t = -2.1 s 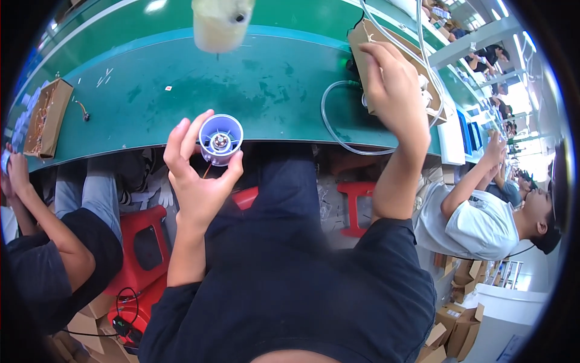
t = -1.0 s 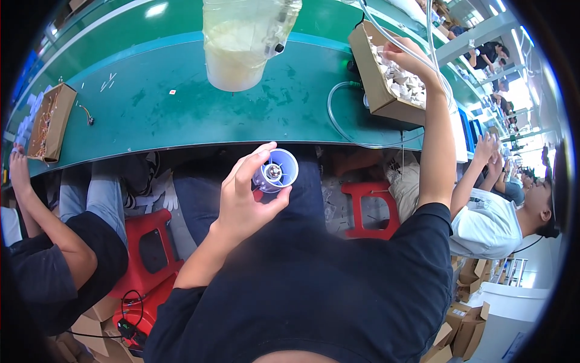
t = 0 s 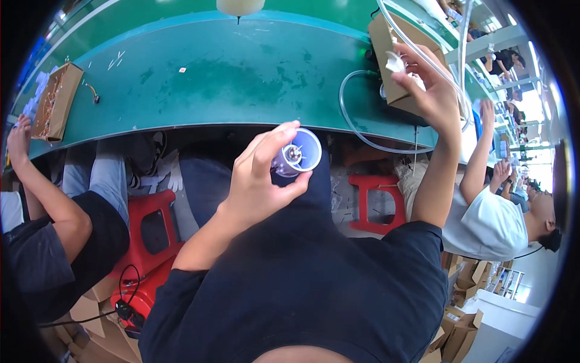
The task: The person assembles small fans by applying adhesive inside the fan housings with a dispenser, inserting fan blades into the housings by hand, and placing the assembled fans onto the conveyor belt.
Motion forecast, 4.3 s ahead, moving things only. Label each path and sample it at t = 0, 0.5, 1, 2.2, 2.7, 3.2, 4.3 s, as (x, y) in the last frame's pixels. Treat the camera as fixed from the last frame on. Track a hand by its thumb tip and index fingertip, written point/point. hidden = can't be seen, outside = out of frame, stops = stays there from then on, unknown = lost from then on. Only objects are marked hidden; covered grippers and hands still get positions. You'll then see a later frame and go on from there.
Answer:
lavender fan housing: (296, 152) (294, 150) (300, 143) (300, 136) (287, 113) (314, 28) (313, 1)
white fan blade: (395, 64) (311, 146) (308, 140) (303, 135) (292, 110) (324, 23) hidden
left hand: (305, 171)/(290, 128) (308, 168)/(287, 120) (314, 162)/(292, 114) (306, 155)/(293, 111) (292, 149)/(270, 117) (219, 168)/(202, 155) (211, 168)/(191, 158)
right hand: (392, 74)/(396, 45) (317, 175)/(302, 110) (317, 171)/(298, 111) (321, 143)/(321, 123) (300, 129)/(294, 85) (313, 24)/(328, 8) (298, 12)/(305, 4)

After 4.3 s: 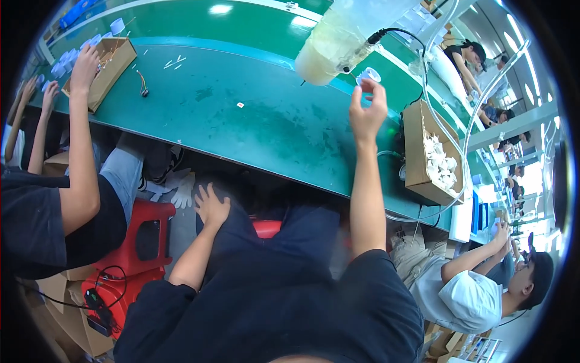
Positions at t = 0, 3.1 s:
right hand: (353, 86)/(361, 79) (336, 99)/(336, 95)

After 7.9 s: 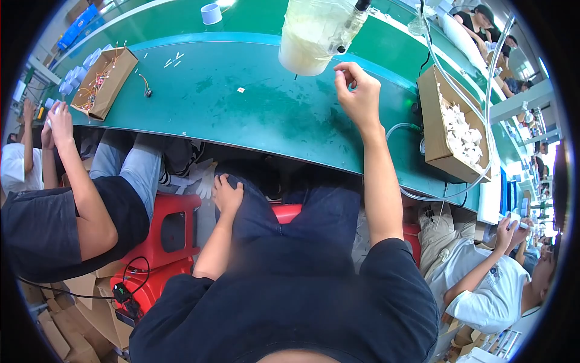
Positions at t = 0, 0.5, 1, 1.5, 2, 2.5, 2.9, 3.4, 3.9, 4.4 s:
lavender fan housing: (211, 14) (211, 14) (229, 13) (237, 5) (252, 114) (283, 118) (288, 121) (291, 121) stops
translucent adhesive dispenser bottle: (319, 29) (319, 29) (319, 29) (319, 29) (316, 20) (326, 49) (327, 53) (330, 54) (332, 55) (334, 57)
left hand: (238, 184)/(225, 175) (249, 208)/(248, 199) (233, 23)/(214, 8) (249, 9)/outside (271, 126)/(246, 91) (303, 131)/(262, 73) (309, 136)/(272, 82) (312, 136)/(277, 83) unknown
right hand: (338, 72)/(337, 68) (335, 75)/(334, 72) (337, 80)/(336, 76) (343, 75)/(345, 66) (329, 41)/(312, 2) (343, 77)/(315, 20) (362, 90)/(308, 24) unknown

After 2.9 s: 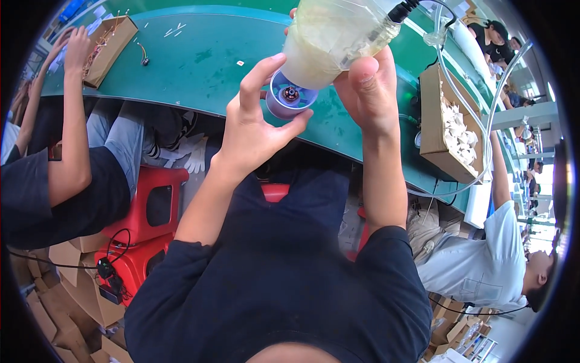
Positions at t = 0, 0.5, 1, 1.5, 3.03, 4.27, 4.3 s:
lavender fan housing: (291, 94) (294, 94) (295, 96) (297, 97) (317, 144) (325, 157) (325, 157)
translucent adhesive dispenser bottle: (338, 34) (340, 36) (343, 37) (345, 38) (333, 9) stops

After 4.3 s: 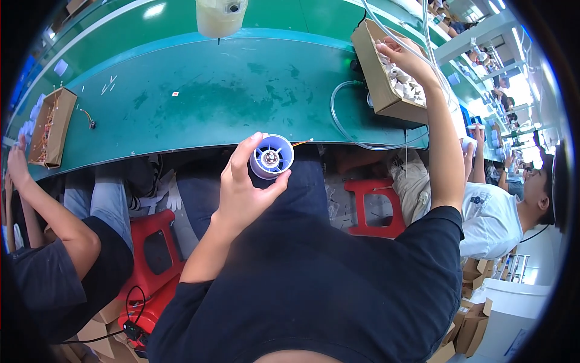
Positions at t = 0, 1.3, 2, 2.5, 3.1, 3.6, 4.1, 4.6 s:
lavender fan housing: (271, 157) (291, 148) (289, 149) (287, 156) (295, 106) (295, 48) (295, 16) (348, 27)
white fan blade: hidden (303, 144) (296, 146) (296, 152) (310, 103) hidden hidden hidden
left hand: (282, 171)/(253, 132) (307, 163)/(275, 109) (306, 161)/(284, 113) (303, 167)/(288, 124) (291, 175)/(268, 147) (209, 195)/(192, 184) stops
right hand: (375, 46)/(382, 45) (307, 168)/(297, 119) (313, 151)/(301, 133) (312, 150)/(301, 137) (299, 119)/(312, 80) (297, 16)/(311, 8) (295, 19)/(305, 3) (286, 34)/(286, 28)

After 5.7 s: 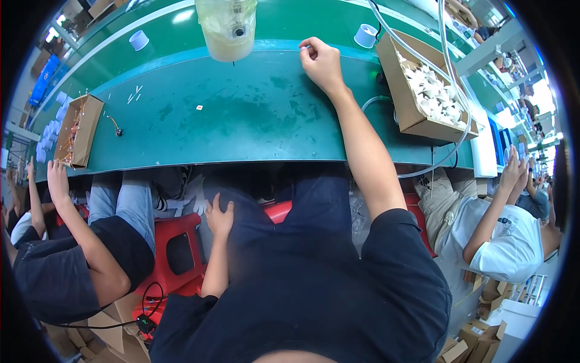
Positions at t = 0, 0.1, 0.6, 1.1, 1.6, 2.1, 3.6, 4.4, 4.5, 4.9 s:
lavender fan housing: (139, 40) (139, 40) (139, 40) (139, 40) (139, 40) (139, 40) (192, 23) (138, 88) (155, 119) (194, 163)
translucent adhesive dispenser bottle: (227, 25) (227, 25) (227, 25) (227, 25) (227, 25) (227, 25) (227, 25) (227, 25) (243, 20) (239, 54)
right hand: (301, 47)/(300, 46) (299, 40)/(299, 37) (293, 27)/(291, 25) (305, 34)/(302, 32) (294, 39)/(291, 38) unknown

